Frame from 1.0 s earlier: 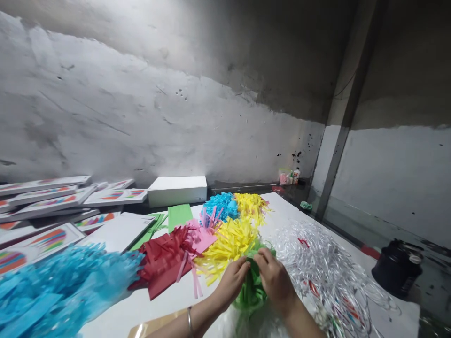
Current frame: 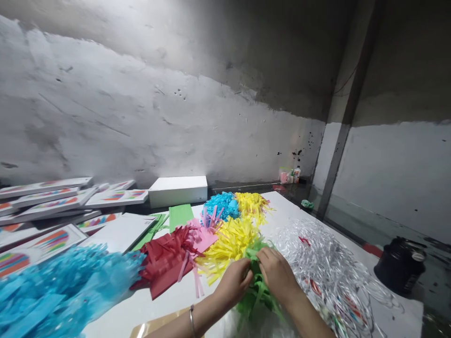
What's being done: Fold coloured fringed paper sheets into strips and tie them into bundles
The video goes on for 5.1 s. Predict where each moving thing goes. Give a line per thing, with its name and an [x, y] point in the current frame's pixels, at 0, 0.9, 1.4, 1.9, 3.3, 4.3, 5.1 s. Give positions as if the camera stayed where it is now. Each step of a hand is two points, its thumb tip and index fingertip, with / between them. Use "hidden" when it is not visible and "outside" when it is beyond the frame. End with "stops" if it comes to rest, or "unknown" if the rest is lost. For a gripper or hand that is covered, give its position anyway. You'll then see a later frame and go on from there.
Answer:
stack of green fringed paper: [256, 282] [250, 256] [222, 233] [259, 206] [276, 246] stops
green fringed paper sheet: hidden [299, 256] [338, 273] [347, 306] hidden hidden hidden
left hand: [250, 273]/[252, 278] [230, 247]/[227, 251] [210, 221]/[206, 215] [269, 208]/[267, 204] outside unknown
right hand: [262, 265]/[252, 262] [322, 251]/[320, 251] [369, 293]/[370, 286] [374, 301]/[368, 290] unknown

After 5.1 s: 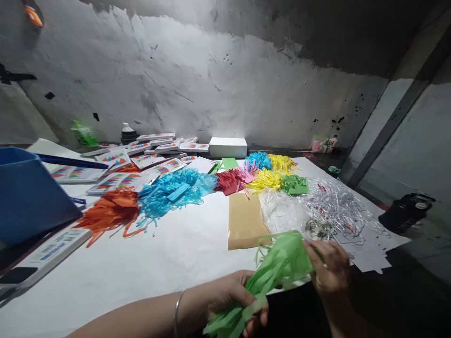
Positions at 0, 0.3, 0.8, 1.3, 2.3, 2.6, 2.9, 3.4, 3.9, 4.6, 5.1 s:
green fringed paper sheet: [275, 272] [249, 263] [221, 279] [224, 279] [224, 273] [224, 269] [221, 269] [219, 277] [215, 274] [219, 281] [218, 278]
left hand: [258, 313]/[270, 307] [201, 263]/[215, 250] [209, 310]/[219, 295] [212, 302]/[216, 292] [206, 268]/[204, 279] [205, 267]/[205, 272] [212, 269]/[215, 257] [203, 280]/[205, 288] [206, 275]/[203, 274] [204, 279]/[205, 285] [211, 278]/[211, 281]
right hand: [314, 255]/[302, 241] [273, 279]/[257, 266] [228, 308]/[227, 288] [261, 296]/[256, 283] [238, 266]/[241, 274] [234, 258]/[233, 256] [229, 271]/[222, 271] [235, 279]/[230, 283] [225, 272]/[220, 275] [237, 281]/[232, 283] [224, 276]/[222, 282]

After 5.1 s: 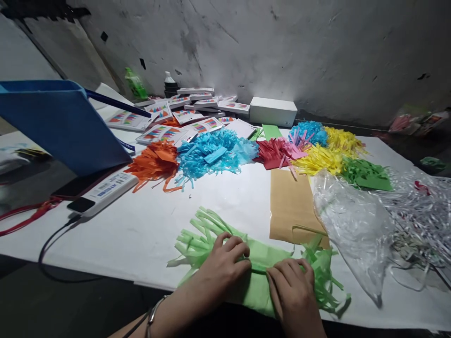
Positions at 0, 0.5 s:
green fringed paper sheet: [259, 269] [264, 277]
right hand: [270, 274]/[264, 276] [286, 290]/[275, 285]

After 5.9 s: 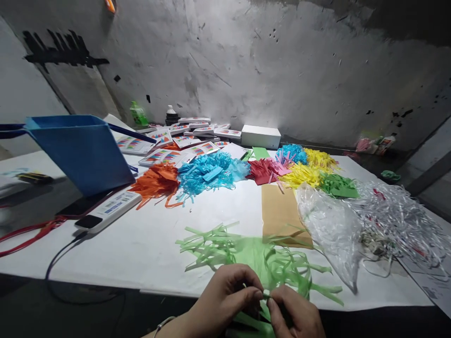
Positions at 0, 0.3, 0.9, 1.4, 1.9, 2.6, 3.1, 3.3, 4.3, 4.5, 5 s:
green fringed paper sheet: [265, 300] [255, 321] [202, 284] [152, 212] stops
green fringed paper sheet: [252, 254] [252, 254] [245, 259] [250, 256] [256, 262] [253, 267] [255, 268] [251, 269] [254, 263] [255, 262] [255, 271]
left hand: [263, 294]/[259, 300] [257, 293]/[255, 303] [184, 232]/[188, 232] [240, 277]/[246, 272] [237, 273]/[245, 282] [224, 274]/[229, 287] [224, 275]/[230, 288] [223, 276]/[228, 287] [240, 251]/[238, 258] [240, 251]/[238, 258] [243, 271]/[250, 271]

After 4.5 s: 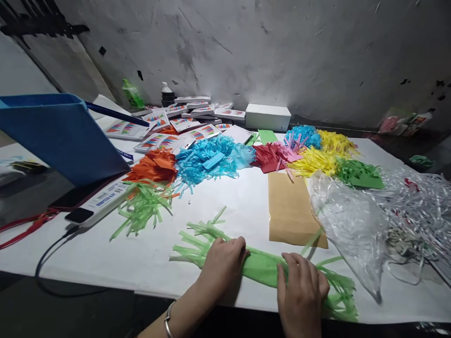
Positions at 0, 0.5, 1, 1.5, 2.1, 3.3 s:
green fringed paper sheet: [261, 267] [260, 279] [257, 280] [257, 295] [255, 293] [248, 315]
left hand: [244, 248]/[242, 257] [247, 274]/[255, 274] [239, 267]/[236, 278] [243, 297]/[244, 301] [234, 278]/[234, 289] [229, 303]/[236, 312]
right hand: [282, 266]/[280, 260] [270, 290]/[262, 284] [281, 281]/[276, 286] [270, 309]/[267, 303] [277, 289]/[273, 295] [270, 324]/[257, 318]

